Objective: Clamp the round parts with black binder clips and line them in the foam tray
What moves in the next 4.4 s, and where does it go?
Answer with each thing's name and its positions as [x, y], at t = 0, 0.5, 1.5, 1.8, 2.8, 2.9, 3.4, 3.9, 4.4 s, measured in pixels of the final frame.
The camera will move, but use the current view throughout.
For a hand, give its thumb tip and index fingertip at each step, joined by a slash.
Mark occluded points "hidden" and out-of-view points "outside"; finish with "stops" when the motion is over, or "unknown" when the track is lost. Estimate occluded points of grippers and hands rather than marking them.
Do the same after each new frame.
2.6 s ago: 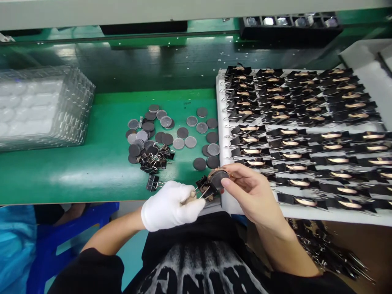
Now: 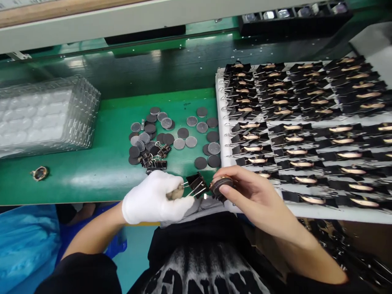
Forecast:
round rose-gold case with dark pads: [223, 186] [220, 196] [240, 194] [255, 200] [261, 192] [264, 191] [261, 185] [256, 183] [255, 183]
black binder clip: [217, 194] [237, 194] [257, 193] [271, 204] [273, 191] [276, 191] [272, 186] [268, 184] [269, 184]
black binder clip: [196, 184] [207, 201] [223, 196] [237, 198] [247, 192] [250, 191] [248, 185] [242, 183] [243, 183]
left hand: [188, 197]/[167, 197] [197, 216]/[173, 211] [220, 200]/[204, 208] [235, 206]/[226, 209] [241, 199]/[243, 183] [246, 198]/[245, 183] [238, 190]/[230, 178] [239, 187]/[230, 178] [232, 189]/[230, 174]
right hand: [218, 186]/[212, 181] [220, 205]/[213, 200] [259, 210]/[278, 170] [253, 207]/[256, 190] [284, 202]/[301, 198] [285, 200]/[293, 196] [289, 200]/[293, 200] [267, 197]/[267, 193] [287, 215]/[289, 204]

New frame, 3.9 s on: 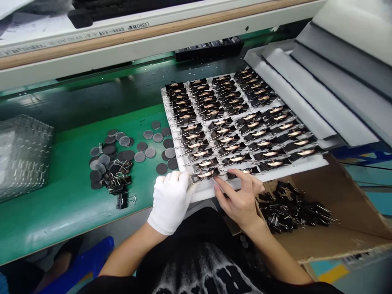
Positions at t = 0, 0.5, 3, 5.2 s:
round rose-gold case with dark pads: [206, 174] [205, 175] [179, 163] hidden
black binder clip: [214, 172] [214, 172] [188, 163] hidden
black binder clip: [197, 177] [196, 178] [169, 165] hidden
left hand: [194, 182]/[187, 177] [190, 185]/[185, 173] [169, 93]/[178, 111] unknown
right hand: [217, 184]/[215, 180] [231, 193]/[229, 183] [320, 118]/[290, 128] unknown

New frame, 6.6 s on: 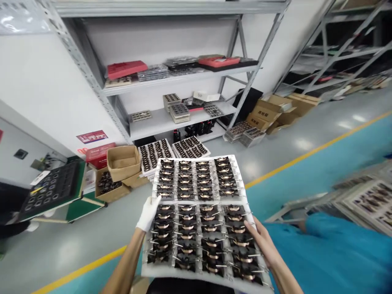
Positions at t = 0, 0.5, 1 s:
white foam tray of clamped parts: [197, 208] [211, 150] [198, 137]
left hand: [159, 195]/[159, 198] [185, 146]/[184, 148] [182, 139]/[181, 141]
right hand: [243, 221]/[241, 213] [242, 142]/[235, 148] [212, 128]/[208, 135]

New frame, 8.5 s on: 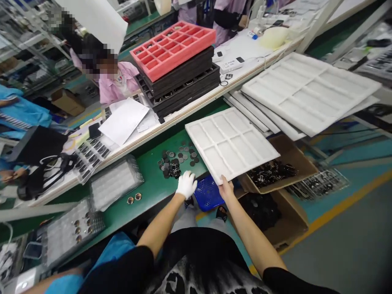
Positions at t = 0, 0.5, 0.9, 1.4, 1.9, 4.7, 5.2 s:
empty white foam tray with compartments: [231, 143] [226, 139] [225, 138] [216, 134] [221, 137] stops
handful of dark round pads: hidden hidden hidden hidden hidden [341, 231] [260, 173]
left hand: [196, 182]/[194, 175] [192, 150]/[191, 143] [197, 160]/[197, 155] [208, 177]/[208, 170] [235, 223]/[232, 217] unknown
right hand: [225, 172]/[224, 172] [219, 171]/[218, 171] [223, 171]/[222, 171] [217, 170]/[217, 170] [252, 235]/[250, 235] [353, 232]/[352, 228] [266, 168]/[265, 164]

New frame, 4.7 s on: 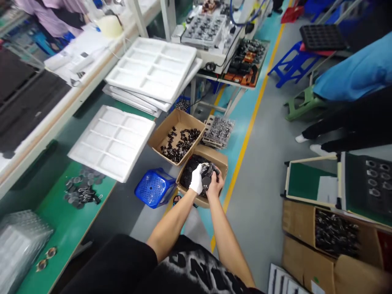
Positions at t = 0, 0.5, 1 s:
handful of dark round pads: [208, 174] [133, 165] [109, 155]
right hand: [211, 170]/[213, 167] [132, 157]/[135, 153] [104, 149]/[106, 147]

